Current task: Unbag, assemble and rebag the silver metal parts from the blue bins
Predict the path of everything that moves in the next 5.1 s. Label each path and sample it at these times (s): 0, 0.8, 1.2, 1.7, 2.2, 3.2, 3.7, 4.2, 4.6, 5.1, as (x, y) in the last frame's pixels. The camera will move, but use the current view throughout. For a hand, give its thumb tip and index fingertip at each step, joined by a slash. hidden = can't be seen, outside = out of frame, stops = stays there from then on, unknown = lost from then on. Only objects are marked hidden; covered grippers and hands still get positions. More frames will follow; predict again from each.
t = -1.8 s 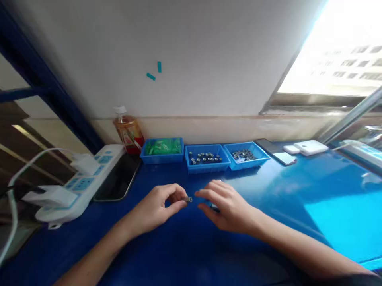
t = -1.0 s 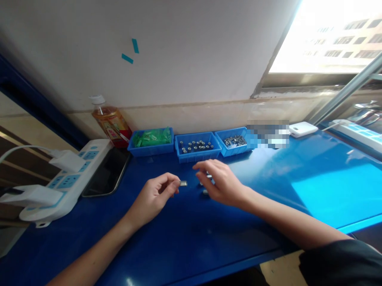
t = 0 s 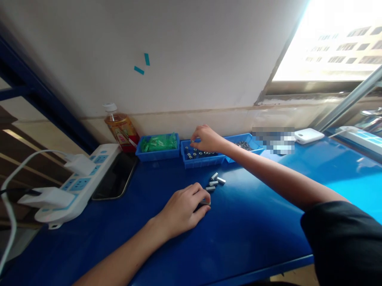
silver metal spacer: (207, 204) (204, 199) (198, 191) (200, 185) (214, 146) hidden hidden hidden hidden hidden
silver metal spacer: (210, 189) (210, 189) (210, 189) (210, 189) (210, 189) (204, 196) (204, 191) (204, 189) (197, 164) hidden
left hand: (208, 207)/(209, 205) (204, 198)/(208, 197) (198, 184)/(195, 174) (197, 182)/(198, 190) (207, 195)/(210, 180) (205, 198)/(206, 196) (201, 188)/(200, 201) (199, 187)/(201, 192) (197, 184)/(201, 193) (201, 192)/(204, 197)
right hand: (191, 144)/(192, 142) (190, 142)/(191, 144) (200, 196)/(200, 194) (201, 191)/(200, 181) (213, 146)/(214, 144) (210, 144)/(210, 144) (206, 197)/(203, 194) (204, 194)/(203, 188) (199, 166)/(198, 163) (191, 148)/(185, 150)

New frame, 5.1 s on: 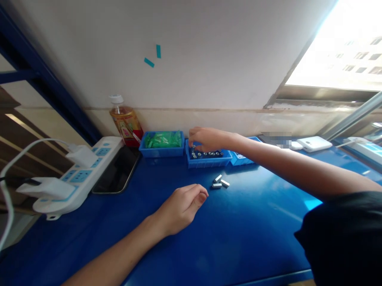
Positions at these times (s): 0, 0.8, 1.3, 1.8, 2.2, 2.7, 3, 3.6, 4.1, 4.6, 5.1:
left hand: (207, 194)/(209, 199) (209, 198)/(211, 192) (212, 188)/(210, 185) (214, 189)/(214, 183) (213, 179)/(212, 189) (215, 182)/(215, 190) (215, 182)/(212, 194) (216, 183)/(218, 184) (215, 183)/(218, 185) (216, 185)/(215, 179) (215, 182)/(216, 181)
right hand: (197, 148)/(191, 148) (197, 146)/(190, 146) (222, 192)/(216, 183) (222, 184)/(219, 186) (222, 188)/(219, 180) (222, 188)/(220, 180) (225, 188)/(222, 185) (212, 143)/(211, 142) (208, 149)/(207, 149) (221, 156)/(217, 157) (221, 189)/(218, 184)

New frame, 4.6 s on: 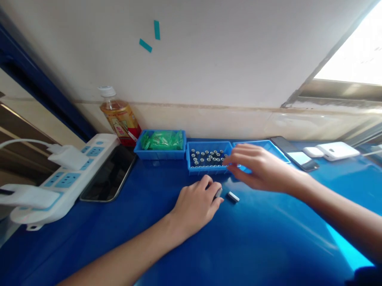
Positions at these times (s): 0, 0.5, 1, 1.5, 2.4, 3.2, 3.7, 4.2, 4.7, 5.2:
silver metal spacer: (218, 193) (217, 195) (223, 196) (221, 157) hidden hidden hidden hidden hidden hidden
silver metal spacer: (233, 197) (233, 197) (233, 197) (233, 197) (233, 197) (224, 197) (222, 186) hidden hidden hidden
left hand: (220, 199)/(219, 190) (219, 197)/(221, 196) (221, 197)/(221, 201) (223, 201)/(225, 200) (222, 203)/(227, 192) (227, 203)/(222, 200) (222, 191)/(219, 200) (224, 200)/(223, 202) (224, 200)/(223, 204) (224, 201)/(223, 206)
right hand: (228, 168)/(223, 168) (226, 206)/(223, 200) (228, 206)/(228, 196) (226, 161)/(221, 158) (215, 156)/(206, 160) (232, 200)/(227, 197) (232, 187)/(227, 182) (223, 157)/(219, 161) (222, 160)/(217, 163) (219, 160)/(216, 166)

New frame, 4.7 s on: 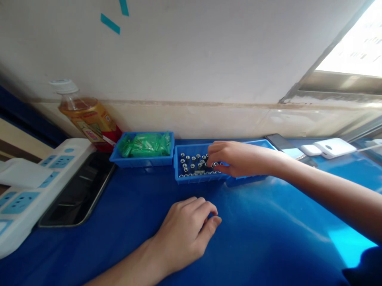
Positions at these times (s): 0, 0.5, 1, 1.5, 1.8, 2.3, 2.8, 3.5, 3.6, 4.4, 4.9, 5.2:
right hand: (216, 167)/(210, 170) (212, 167)/(208, 173) (210, 167)/(204, 175) (209, 167)/(199, 176) (203, 165)/(193, 173) (200, 169)/(192, 173) (201, 168)/(195, 173) (202, 168)/(199, 172) (203, 168)/(202, 171) (205, 169)/(203, 173) (217, 167)/(214, 171) (223, 163)/(217, 171)

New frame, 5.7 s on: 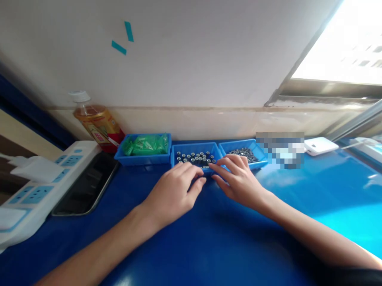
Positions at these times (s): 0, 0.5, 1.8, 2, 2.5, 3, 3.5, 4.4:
blue plastic bin: (197, 156) (197, 156) (193, 168) (189, 163) (191, 167) (191, 167) (188, 166) (187, 161)
pile of silver metal spacers: (195, 158) (195, 158) (189, 169) (188, 166) (190, 171) (189, 173) (192, 189) (195, 202)
left hand: (203, 179)/(202, 179) (206, 171)/(202, 166) unknown
right hand: (216, 177)/(209, 167) (226, 187)/(217, 172) (218, 173)/(218, 160) (221, 168)/(217, 159) (219, 173)/(218, 164) (218, 173)/(216, 167) (212, 176)/(211, 157) (212, 176)/(210, 159)

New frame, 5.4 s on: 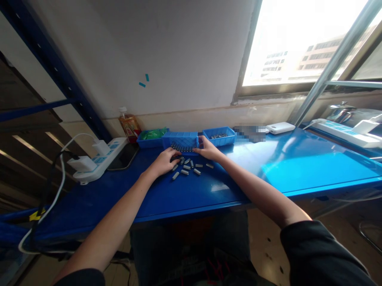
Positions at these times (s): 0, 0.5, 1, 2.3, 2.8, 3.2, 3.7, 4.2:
blue plastic bin: (181, 142) (179, 141) (181, 134) (185, 137) stops
blue plastic bin: (220, 137) (220, 137) (220, 137) (224, 132) (215, 132) (215, 129) (216, 129) (222, 133)
pile of silver metal spacers: (186, 161) (187, 163) (187, 163) (197, 162) stops
pile of small silver screws: (219, 136) (219, 136) (219, 136) (224, 133) (214, 140) (209, 146) (211, 157) (211, 157)
left hand: (180, 159)/(181, 155) (177, 150)/(175, 145) (178, 150)/(179, 150) (203, 164)/(199, 149) (200, 164)/(197, 151) unknown
right hand: (193, 150)/(196, 139) (193, 153)/(195, 138) (193, 146)/(195, 132) (238, 130)/(240, 130) (230, 132)/(230, 130) (230, 133)/(229, 133) (234, 131)/(233, 133) (234, 133)/(236, 133)

